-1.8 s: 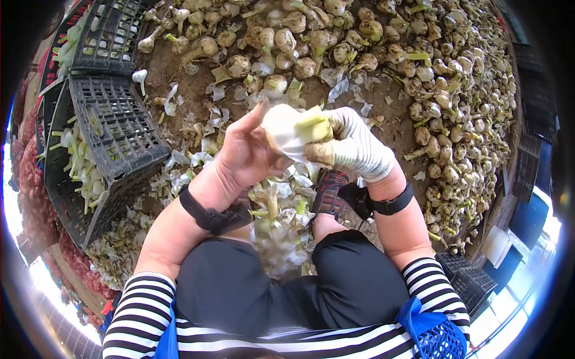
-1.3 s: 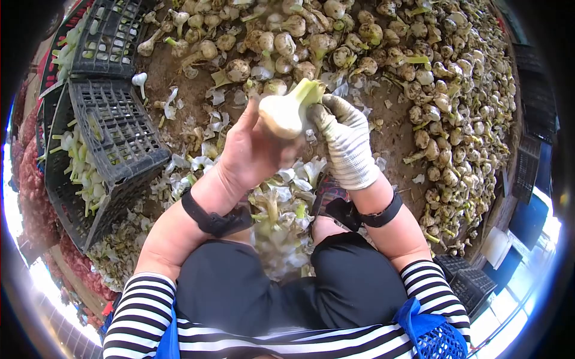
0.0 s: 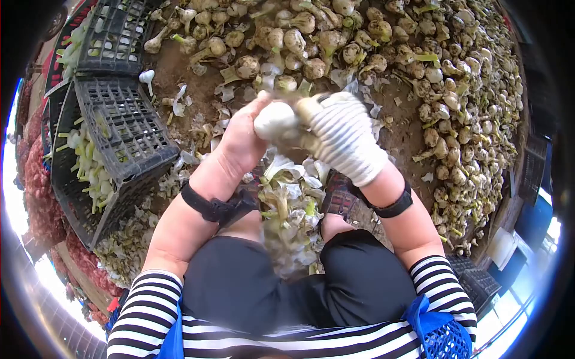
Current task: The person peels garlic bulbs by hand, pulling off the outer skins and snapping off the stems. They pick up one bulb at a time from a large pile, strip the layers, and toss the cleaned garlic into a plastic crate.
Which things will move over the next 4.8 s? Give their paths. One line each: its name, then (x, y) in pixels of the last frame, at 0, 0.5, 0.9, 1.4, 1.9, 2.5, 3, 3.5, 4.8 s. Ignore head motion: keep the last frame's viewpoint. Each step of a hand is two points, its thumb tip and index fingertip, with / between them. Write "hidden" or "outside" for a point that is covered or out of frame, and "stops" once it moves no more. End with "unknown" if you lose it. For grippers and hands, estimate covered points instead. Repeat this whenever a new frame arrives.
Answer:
large white garlic bulb with stem: (275, 122) (269, 108) (311, 104) (325, 156) (333, 158) (328, 165) (329, 179) (334, 161) (88, 165)
left hand: (256, 90)/(285, 94) (256, 86)/(282, 78) (298, 133)/(293, 91) (309, 152)/(311, 142) (291, 122)/(287, 119) (309, 156)/(311, 155) (295, 136)/(291, 140) (313, 161)/(314, 157) (106, 137)/(115, 116)
right hand: (293, 132)/(307, 105) (291, 115)/(288, 103) (311, 119)/(318, 83) (335, 162)/(316, 102) (353, 168)/(325, 93) (350, 176)/(314, 107) (347, 184)/(313, 113) (360, 164)/(319, 100) (366, 88)/(364, 76)

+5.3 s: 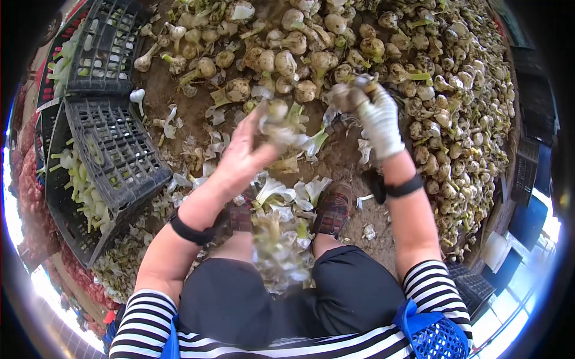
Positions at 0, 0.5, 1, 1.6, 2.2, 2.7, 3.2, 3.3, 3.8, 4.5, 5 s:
small garlic bulb with thin stem: (344, 97) (278, 160) (281, 161) (286, 156) (293, 144) (296, 157) (285, 147) (284, 145) (286, 135) (290, 159) (277, 170)
left hand: (270, 148)/(270, 112) (298, 185)/(289, 141) (293, 185)/(290, 143) (280, 152)/(291, 148) (295, 157)/(287, 138) (283, 162)/(284, 151) (275, 163)/(284, 150) (273, 162)/(285, 152) (254, 134)/(260, 129) (272, 142)/(286, 138) (268, 143)/(286, 148)
right hand: (347, 96)/(349, 86) (290, 147)/(280, 122) (294, 170)/(283, 139) (308, 155)/(308, 121) (314, 137)/(311, 126) (326, 128)/(323, 118) (299, 162)/(309, 152) (300, 155)/(313, 147) (314, 138)/(312, 118) (314, 154)/(313, 132) (291, 183)/(289, 175)

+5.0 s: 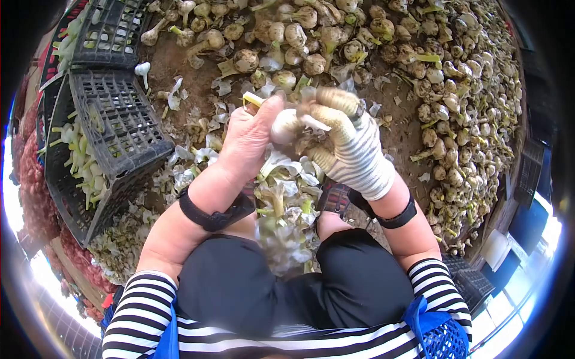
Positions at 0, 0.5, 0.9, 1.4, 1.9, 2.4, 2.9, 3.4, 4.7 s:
small garlic bulb with thin stem: (286, 126) (283, 128) (281, 101) (297, 98) (41, 121) hidden hidden hidden hidden
garlic bulb with long green stem: (406, 55) (406, 55) (406, 55) (406, 55) (406, 55) (402, 59) (301, 116) (294, 125) (305, 102)
left hand: (278, 97)/(295, 107) (271, 97)/(287, 104) (262, 90)/(281, 82) (269, 91)/(283, 77) (63, 115)/(119, 31) (301, 94)/(296, 79) (319, 144)/(294, 94) (310, 151)/(286, 102) (286, 98)/(300, 101)
right hand: (301, 138)/(300, 127) (305, 141)/(303, 138) (355, 80)/(348, 84) (331, 89)/(334, 80) (425, 78)/(446, 72) (397, 62)/(399, 55) (363, 87)/(373, 62) (338, 126)/(339, 86) (329, 95)/(325, 90)

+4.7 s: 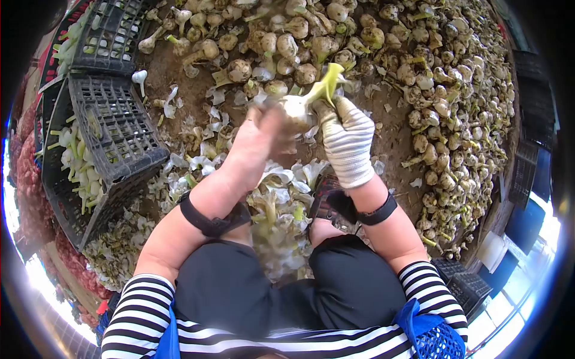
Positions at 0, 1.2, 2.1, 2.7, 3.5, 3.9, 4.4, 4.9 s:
garlic bulb with long green stem: (295, 111) (262, 98) (268, 124) (272, 133) (278, 96) (277, 101) (31, 125) hidden
left hand: (276, 107)/(289, 111) (242, 103)/(255, 100) (249, 106)/(253, 112) (256, 111)/(262, 118) (255, 102)/(267, 89) (249, 106)/(264, 92) (52, 131)/(74, 77) (249, 92)/(248, 82)
right hand: (317, 104)/(314, 99) (359, 96)/(338, 95) (295, 144)/(294, 128) (295, 152)/(301, 144) (284, 123)/(300, 88) (310, 97)/(310, 87) (319, 127)/(315, 121) (267, 171)/(266, 165)

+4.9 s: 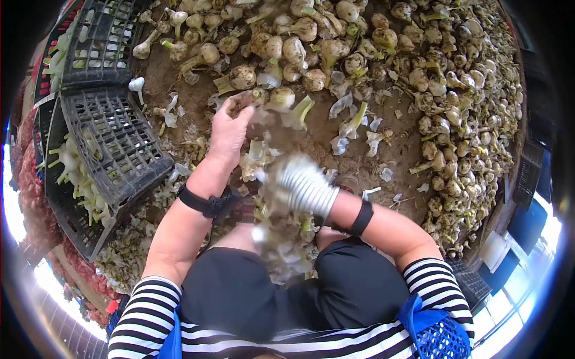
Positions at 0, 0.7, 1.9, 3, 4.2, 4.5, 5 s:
pale garlic bulb with short stem: (281, 99) (265, 134) (284, 139) (294, 142) (247, 134) (239, 125) (248, 113)
left hand: (254, 107)/(253, 94) (282, 162)/(268, 116) (293, 159)/(290, 131) (306, 167)/(289, 132) (234, 119)/(267, 104) (226, 111)/(261, 96) (228, 108)/(261, 98)
right hand: (275, 187)/(275, 180) (314, 118)/(318, 76) (315, 159)/(306, 124) (321, 138)/(305, 128) (290, 160)/(287, 137) (271, 208)/(267, 193) (273, 111)/(273, 103)

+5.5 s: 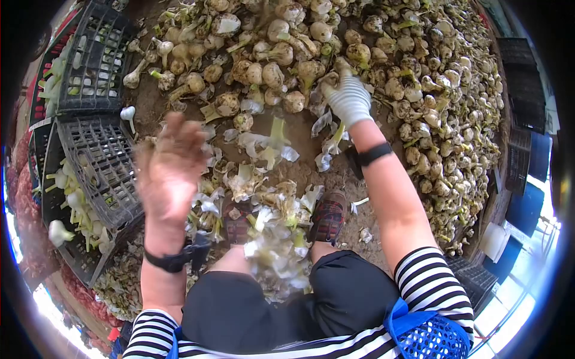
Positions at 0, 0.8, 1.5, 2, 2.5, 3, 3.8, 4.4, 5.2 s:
dirty garlic bulb with thick stem: (331, 83) (273, 166) (268, 188) (282, 175) (320, 124) (328, 154) (326, 134) (313, 128) (291, 130)
left hand: (139, 151)/(174, 116) (295, 192)/(270, 139) (283, 208)/(269, 157) (272, 157)/(289, 158) (291, 107)/(310, 112) (310, 153)/(309, 141) (310, 137)/(304, 124) (273, 136)/(279, 121) (255, 123)/(272, 114)
right hand: (327, 86)/(341, 71) (298, 147)/(297, 140) (298, 187)/(285, 161) (311, 164)/(306, 136) (346, 126)/(344, 119) (343, 109)/(347, 107) (357, 116)/(369, 95) (358, 117)/(365, 114) (327, 144)/(305, 168)

